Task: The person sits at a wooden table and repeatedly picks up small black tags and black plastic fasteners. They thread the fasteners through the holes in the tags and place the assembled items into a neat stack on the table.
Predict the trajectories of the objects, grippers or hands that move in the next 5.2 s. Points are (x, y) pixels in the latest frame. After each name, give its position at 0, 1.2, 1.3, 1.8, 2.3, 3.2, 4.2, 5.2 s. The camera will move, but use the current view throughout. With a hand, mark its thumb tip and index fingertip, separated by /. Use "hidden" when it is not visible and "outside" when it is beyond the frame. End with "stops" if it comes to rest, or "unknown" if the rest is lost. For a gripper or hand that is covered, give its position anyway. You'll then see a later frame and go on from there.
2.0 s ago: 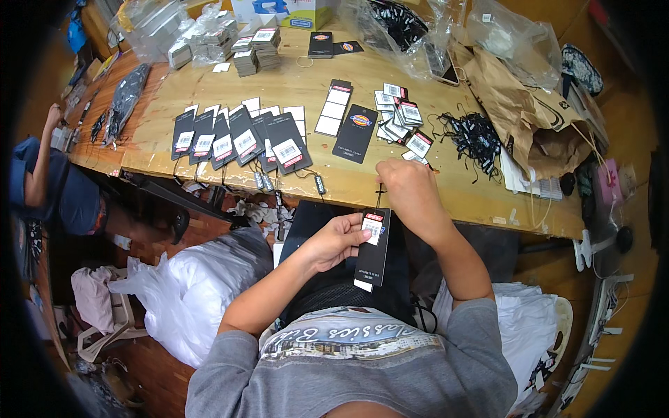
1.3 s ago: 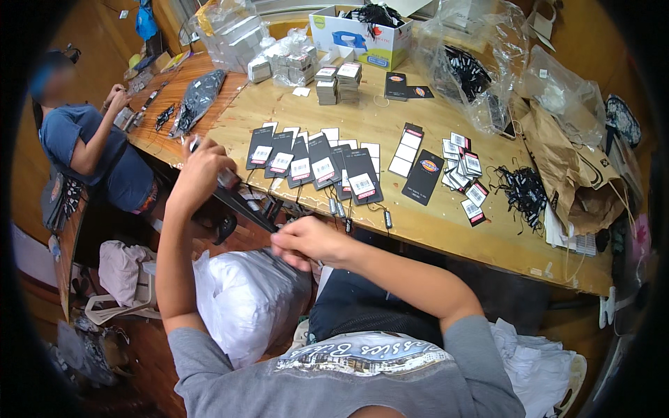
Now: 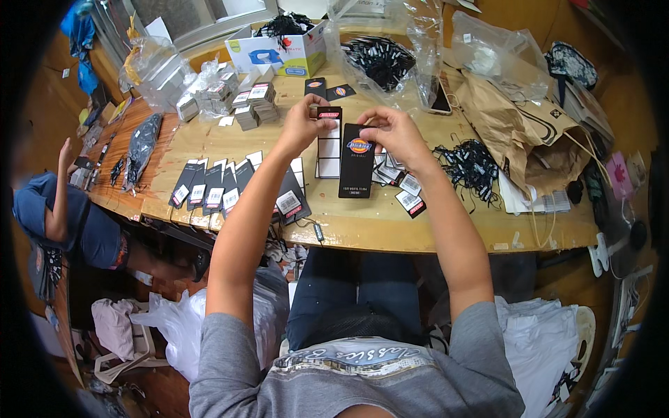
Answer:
black Dickies logo tag: (356, 161) (354, 194) (356, 203) (378, 249) (379, 250) (416, 167) (424, 185) (408, 173)
long white tag with black and red top: (328, 143) (358, 240) (359, 248) (366, 288) (365, 289) (395, 199) (400, 214) (422, 210)
small barcode tag: (411, 203) (404, 211) (399, 238) (389, 242) (385, 244) (427, 161) (435, 181) (401, 158)
black string fastener: hidden hidden hidden hidden (448, 154) (460, 145) (448, 150) hidden
left hand: (335, 122)/(329, 109) (341, 168)/(349, 163) (344, 175)/(351, 169) (388, 231)/(393, 219) (383, 234)/(389, 223) (429, 153)/(429, 147) (438, 173)/(437, 165) (400, 147)/(407, 140)
right hand: (361, 136)/(360, 125) (401, 240)/(412, 213) (405, 260)/(409, 240) (430, 220)/(416, 215) (447, 158)/(453, 155) (463, 150)/(463, 141) (450, 140)/(446, 141) (526, 88)/(519, 84)

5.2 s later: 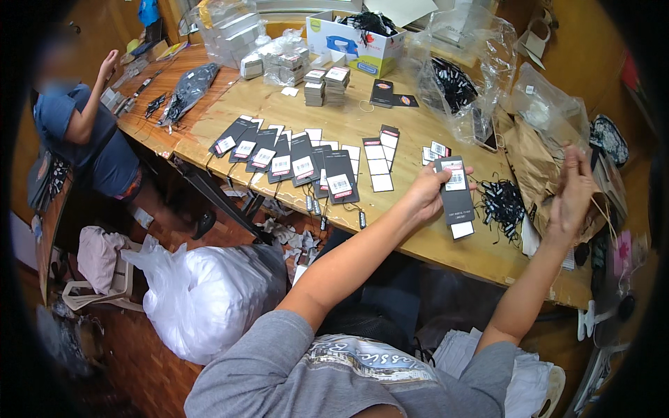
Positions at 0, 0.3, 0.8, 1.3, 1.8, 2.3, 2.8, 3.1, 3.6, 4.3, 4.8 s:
black Dickies logo tag: (455, 191) (451, 188) (425, 181) (433, 179) (445, 177) (449, 189) (443, 189) (449, 183) (445, 195) (423, 180) (420, 204)
long white tag with black and red top: (461, 227) (454, 226) (420, 218) (424, 197) (428, 175) hidden hidden hidden hidden (416, 172) (419, 201)
small barcode tag: (454, 177) (455, 173) (447, 172) (447, 175) (454, 180) (455, 188) (448, 187) (449, 188) (451, 191) (430, 173) (428, 200)
black string fastener: hidden hidden hidden (459, 164) (449, 209) (465, 174) (450, 203) (447, 210) (434, 215) (440, 199) (455, 194)
left hand: (453, 167)/(459, 163) (448, 171)/(450, 159) (439, 177)/(437, 152) (439, 180)/(453, 160) (441, 183)/(442, 159) (437, 187)/(463, 169) (442, 173)/(445, 170) (445, 182)/(457, 171) (446, 187)/(457, 178) (422, 140)/(420, 143) (434, 152)/(441, 151)
right hand: (571, 148)/(567, 143) (464, 166)/(460, 166) (459, 166)/(461, 169) (461, 167)/(462, 172) (467, 175)/(472, 176) (469, 177)/(472, 183) (461, 183)/(465, 186) (463, 185)/(468, 189) (463, 189)/(471, 191) (452, 196)/(448, 198) (469, 200)/(463, 189)

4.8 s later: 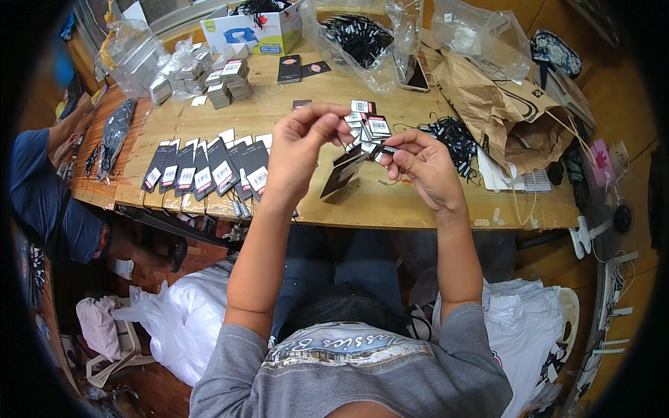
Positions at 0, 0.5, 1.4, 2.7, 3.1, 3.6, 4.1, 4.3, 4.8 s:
black Dickies logo tag: (343, 173) (348, 189) (380, 236) (137, 194) (148, 166) stops
long white tag with black and red top: (338, 172) (350, 193) (376, 238) hidden hidden hidden hidden hidden hidden
small barcode tag: (350, 167) (361, 187) (385, 230) (140, 198) (149, 170) stops
black string fastener: (384, 149) (383, 145) (387, 184) (179, 237) (166, 220) (152, 200) stops
left hand: (335, 114)/(345, 110) (365, 142)/(353, 123) (381, 238)/(386, 202) (132, 185)/(137, 184) (201, 132)/(204, 121) (302, 140)/(286, 111) (162, 180)/(150, 169) (132, 272)/(120, 269) (146, 285)/(134, 283)
right hand: (396, 154)/(388, 143) (398, 138)/(389, 140) (394, 174)/(396, 171) (198, 253)/(195, 256) (252, 192)/(244, 184) (365, 108)/(367, 104) (333, 152)/(325, 145) (325, 163)/(316, 154) (304, 253)/(282, 253)

